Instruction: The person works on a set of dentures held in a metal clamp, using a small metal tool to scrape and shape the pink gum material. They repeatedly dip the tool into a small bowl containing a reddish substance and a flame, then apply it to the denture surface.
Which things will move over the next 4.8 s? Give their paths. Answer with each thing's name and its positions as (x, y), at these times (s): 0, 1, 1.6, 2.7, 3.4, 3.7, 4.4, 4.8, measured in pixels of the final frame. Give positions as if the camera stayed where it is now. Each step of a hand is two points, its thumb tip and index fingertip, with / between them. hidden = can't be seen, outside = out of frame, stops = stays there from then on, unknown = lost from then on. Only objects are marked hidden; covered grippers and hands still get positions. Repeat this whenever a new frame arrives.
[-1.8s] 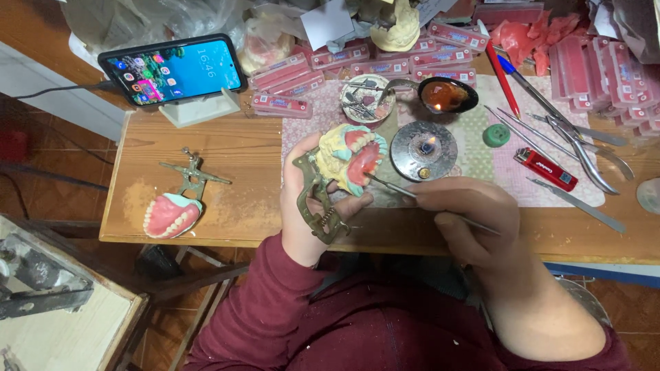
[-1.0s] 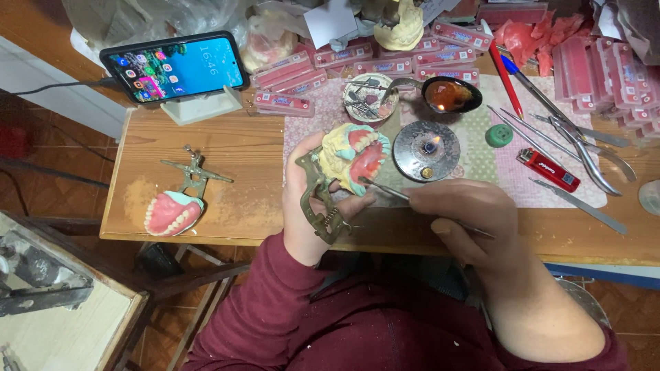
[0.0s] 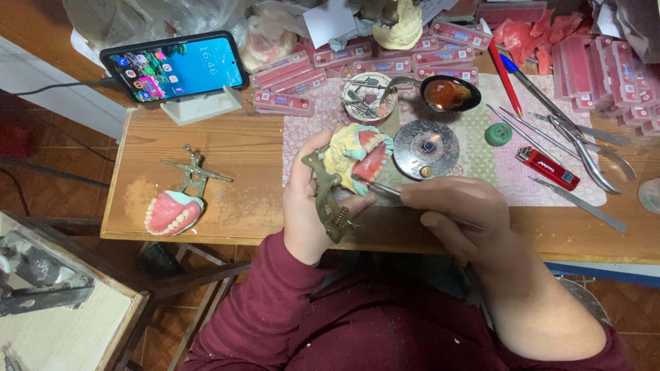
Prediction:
slim metal wax carving tool: (419, 200) (502, 152) (504, 151) (504, 155) (502, 155) (502, 155) (501, 155) (467, 170)
right hand: (420, 218)/(409, 200) (510, 141)/(495, 142) (512, 140)/(496, 140) (507, 144)/(494, 144) (506, 144)/(492, 145) (507, 144)/(492, 145) (504, 144)/(489, 144) (487, 168)/(464, 166)

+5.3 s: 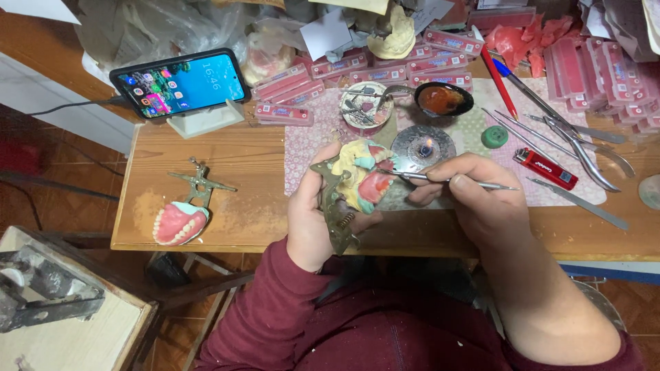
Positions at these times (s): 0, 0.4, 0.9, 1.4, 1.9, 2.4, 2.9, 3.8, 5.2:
slim metal wax carving tool: (447, 180) (435, 190) (430, 196) (430, 200) (428, 208) (432, 206) (431, 205) (439, 213) (427, 224)
right hand: (457, 181)/(438, 177) (441, 190)/(422, 187) (434, 197)/(417, 195) (433, 202)/(419, 197) (427, 208)/(412, 203) (432, 203)/(417, 199) (429, 208)/(416, 201) (439, 218)/(424, 212) (424, 231)/(414, 221)

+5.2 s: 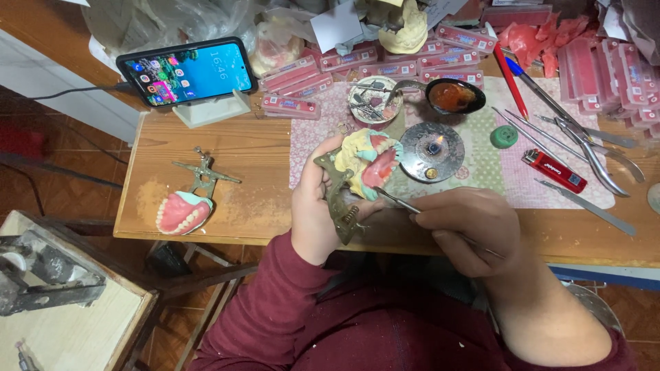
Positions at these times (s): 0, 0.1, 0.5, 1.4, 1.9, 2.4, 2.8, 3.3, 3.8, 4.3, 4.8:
denture on yellow cast in metal clamp: (353, 180) (354, 181) (353, 180) (349, 180) (350, 179) (334, 175) (334, 175) (338, 180) (343, 199) (339, 206) (350, 195)
slim metal wax carving tool: (437, 222) (432, 221) (438, 216) (444, 200) (499, 184) (518, 151) (521, 153) (518, 157) stops
left hand: (385, 205)/(342, 138) (386, 205)/(344, 139) (385, 206)/(343, 139) (385, 209)/(343, 138) (389, 213)/(345, 137) (370, 219)/(340, 138) (370, 219)/(334, 133) (368, 222)/(332, 138) (373, 238)/(328, 144) (371, 242)/(316, 146) (385, 229)/(335, 148)
right hand: (434, 229)/(424, 218) (428, 230)/(419, 217) (432, 228)/(424, 213) (437, 210)/(430, 195) (501, 187)/(486, 175) (533, 146)/(514, 141) (552, 142)/(520, 149) (553, 144)/(516, 156) (549, 144)/(516, 160) (549, 146)/(516, 163) (544, 146)/(517, 148)

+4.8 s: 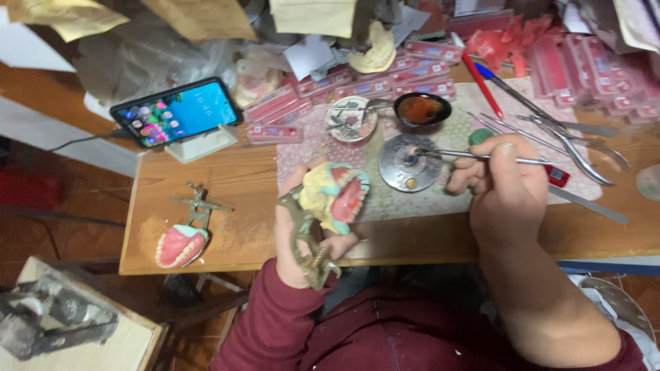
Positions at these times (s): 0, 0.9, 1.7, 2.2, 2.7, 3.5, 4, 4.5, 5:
slim metal wax carving tool: (487, 158) (484, 154) (484, 156) (408, 200) (413, 209) (426, 204) (420, 210) (421, 218) (417, 220)
right hand: (507, 144)/(483, 148) (500, 141)/(475, 145) (498, 144)/(470, 148) (425, 209)/(404, 199) (421, 214)/(402, 205) (435, 212)/(413, 202) (427, 218)/(406, 204) (426, 230)/(406, 212) (425, 235)/(402, 214)

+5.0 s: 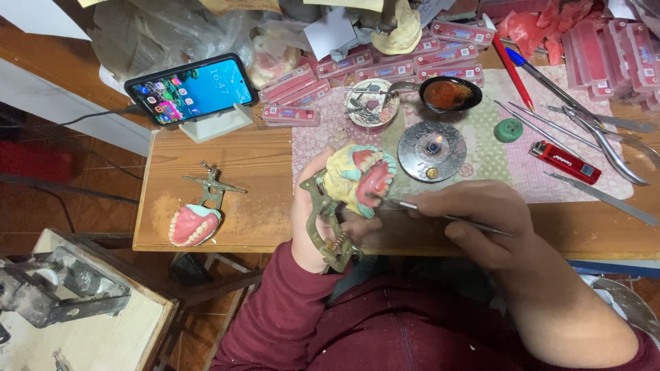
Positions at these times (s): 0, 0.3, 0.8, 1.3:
denture on yellow cast in metal clamp: (343, 199) (349, 198) (361, 195) (357, 195)
left hand: (384, 232)/(331, 155) (384, 227)/(337, 154) (389, 225)/(347, 149) (386, 224)/(344, 149)
right hand: (449, 230)/(426, 208) (442, 220)/(422, 204) (443, 212)/(424, 201) (445, 223)/(425, 210)

